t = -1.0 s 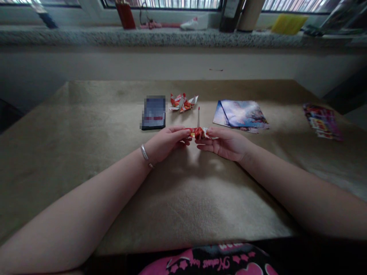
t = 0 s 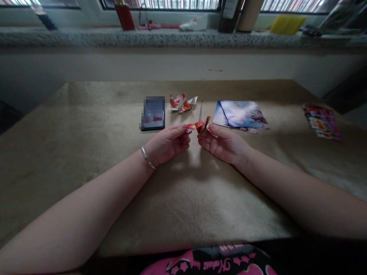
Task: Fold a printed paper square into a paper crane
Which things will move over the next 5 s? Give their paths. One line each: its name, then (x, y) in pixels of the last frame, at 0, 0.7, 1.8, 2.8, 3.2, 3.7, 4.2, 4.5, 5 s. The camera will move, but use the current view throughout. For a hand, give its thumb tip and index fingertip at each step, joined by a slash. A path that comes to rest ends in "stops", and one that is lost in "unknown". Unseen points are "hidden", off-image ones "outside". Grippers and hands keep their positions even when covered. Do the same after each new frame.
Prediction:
red and white paper crane: (200, 126) (198, 124) (196, 134) (200, 130) (198, 115) (192, 105) stops
left hand: (190, 126)/(190, 131) (187, 123)/(186, 130) (182, 123)/(175, 136) (180, 129)/(177, 138) (188, 145)/(187, 147) (188, 144)/(188, 145) stops
right hand: (206, 126)/(203, 126) (210, 124)/(203, 126) (208, 128)/(205, 130) (208, 129)/(213, 129) (206, 114)/(209, 116) (200, 105)/(201, 107) (199, 108)/(200, 98) (211, 124)/(209, 117) (227, 124)/(229, 114)

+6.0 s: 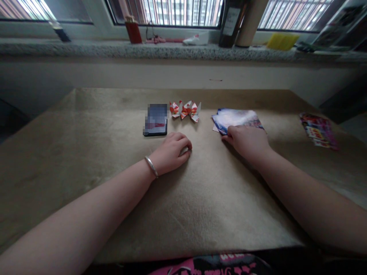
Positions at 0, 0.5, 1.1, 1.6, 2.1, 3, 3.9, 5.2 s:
blue and red printed paper square: (237, 122) (222, 131) (202, 148) (206, 155) (210, 159) (207, 163) (208, 161) (206, 158)
left hand: (190, 152)/(190, 151) (190, 152)/(191, 151) (191, 156)/(195, 144) (194, 162)/(196, 145) (190, 169)/(195, 154) (191, 169)/(198, 167) (187, 167)/(197, 159) (185, 161)/(193, 158)
right hand: (224, 137)/(231, 138) (222, 146)/(221, 148) (217, 164)/(213, 168) (227, 166)/(225, 170) (227, 159)/(225, 162) (204, 150)/(207, 149) (213, 148)/(216, 150) (217, 158)/(210, 158)

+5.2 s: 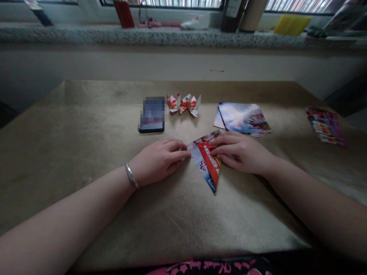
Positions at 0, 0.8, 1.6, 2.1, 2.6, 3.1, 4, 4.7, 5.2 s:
blue and red printed paper square: (207, 158) (199, 158) (199, 157) (201, 160) stops
left hand: (183, 160)/(191, 157) (181, 157)/(186, 147) (184, 163)/(193, 148) (184, 168)/(194, 154) (183, 162)/(193, 156) (185, 166)/(194, 154) (184, 161)/(192, 153) stops
right hand: (219, 156)/(211, 157) (217, 159)/(211, 160) (218, 151)/(203, 155) (218, 156)/(208, 155) (220, 158)/(205, 156) (220, 154)/(205, 153) stops

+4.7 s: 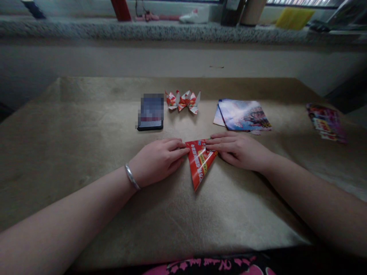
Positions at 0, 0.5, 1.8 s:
right hand: (221, 151)/(205, 148) (220, 151)/(204, 149) (220, 168)/(207, 167)

